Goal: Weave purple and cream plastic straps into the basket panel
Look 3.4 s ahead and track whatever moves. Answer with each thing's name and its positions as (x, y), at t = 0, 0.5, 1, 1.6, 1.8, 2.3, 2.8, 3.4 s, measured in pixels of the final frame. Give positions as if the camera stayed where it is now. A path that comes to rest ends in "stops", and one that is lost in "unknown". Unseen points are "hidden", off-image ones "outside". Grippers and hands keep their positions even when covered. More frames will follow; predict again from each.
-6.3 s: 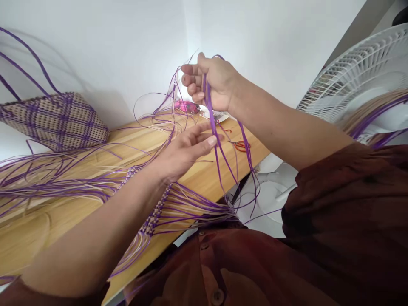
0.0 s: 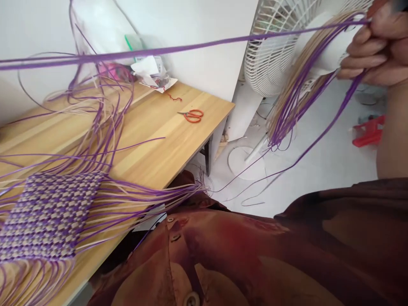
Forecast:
bunch of loose purple plastic straps: hidden hidden (159, 129) (168, 208) (154, 209) (78, 190) (73, 200) (86, 196)

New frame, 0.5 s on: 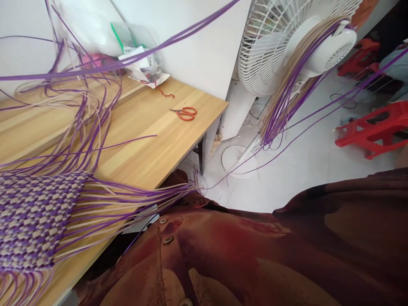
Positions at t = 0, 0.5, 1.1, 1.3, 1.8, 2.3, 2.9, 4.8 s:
bunch of loose purple plastic straps: hidden (147, 125) (159, 209) (144, 211) (55, 193) (49, 205) (64, 199) (94, 177)

